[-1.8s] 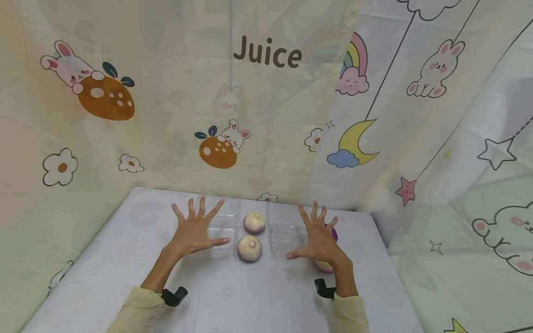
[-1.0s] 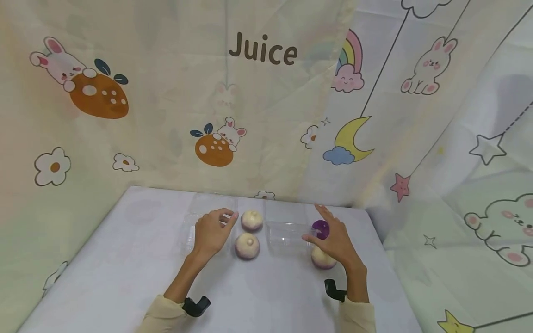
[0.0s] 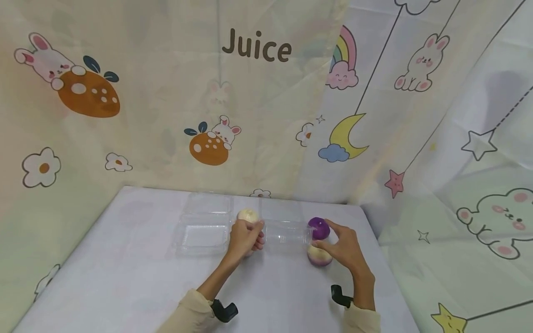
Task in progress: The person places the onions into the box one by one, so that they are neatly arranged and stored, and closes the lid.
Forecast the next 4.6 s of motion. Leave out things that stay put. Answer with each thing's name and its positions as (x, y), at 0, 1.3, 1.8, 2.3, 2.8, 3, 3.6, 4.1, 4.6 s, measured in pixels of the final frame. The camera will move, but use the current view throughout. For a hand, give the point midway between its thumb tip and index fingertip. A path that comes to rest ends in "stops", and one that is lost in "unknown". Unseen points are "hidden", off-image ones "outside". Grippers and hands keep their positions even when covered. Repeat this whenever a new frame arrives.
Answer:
left hand: (264, 230) (267, 239) (267, 246) (266, 250) (267, 254) stops
right hand: (322, 232) (325, 246) (324, 249) (323, 251) stops

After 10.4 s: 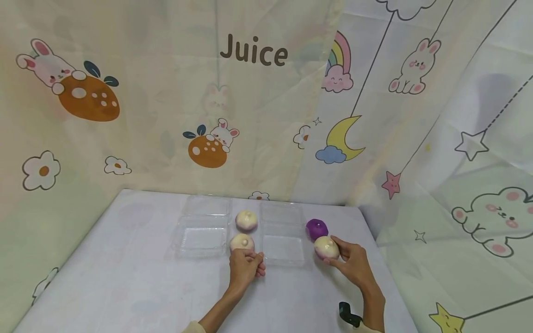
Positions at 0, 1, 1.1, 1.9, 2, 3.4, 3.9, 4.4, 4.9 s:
cream and purple onion: (326, 250) (323, 247) (323, 247) (320, 247) (320, 246) (311, 244) (309, 244) (306, 244) (303, 245)

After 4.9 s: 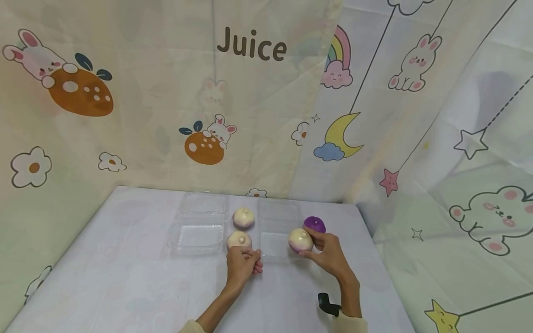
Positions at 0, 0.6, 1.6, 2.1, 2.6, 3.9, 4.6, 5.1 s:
cream and purple onion: (301, 242) (295, 243) (289, 245) (285, 244) (280, 244) (274, 242) stops
right hand: (304, 243) (298, 244) (291, 246) (287, 245) (282, 245) (276, 243) stops

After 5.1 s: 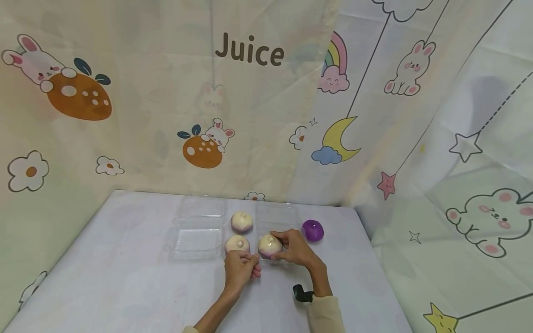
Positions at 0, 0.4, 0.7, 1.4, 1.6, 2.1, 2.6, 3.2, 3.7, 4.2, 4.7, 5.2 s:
right hand: (272, 247) (272, 247) (272, 247) (272, 248) (272, 248) (273, 247) (273, 247) (276, 244) (279, 241) (284, 238) (290, 235) (296, 231)

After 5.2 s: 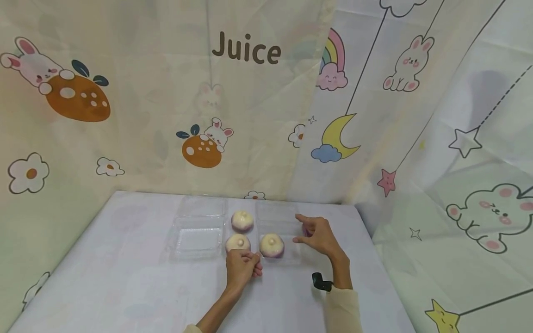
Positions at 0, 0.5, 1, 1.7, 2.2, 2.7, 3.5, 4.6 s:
right hand: (296, 229) (305, 224) (309, 223) (317, 224) (320, 227) stops

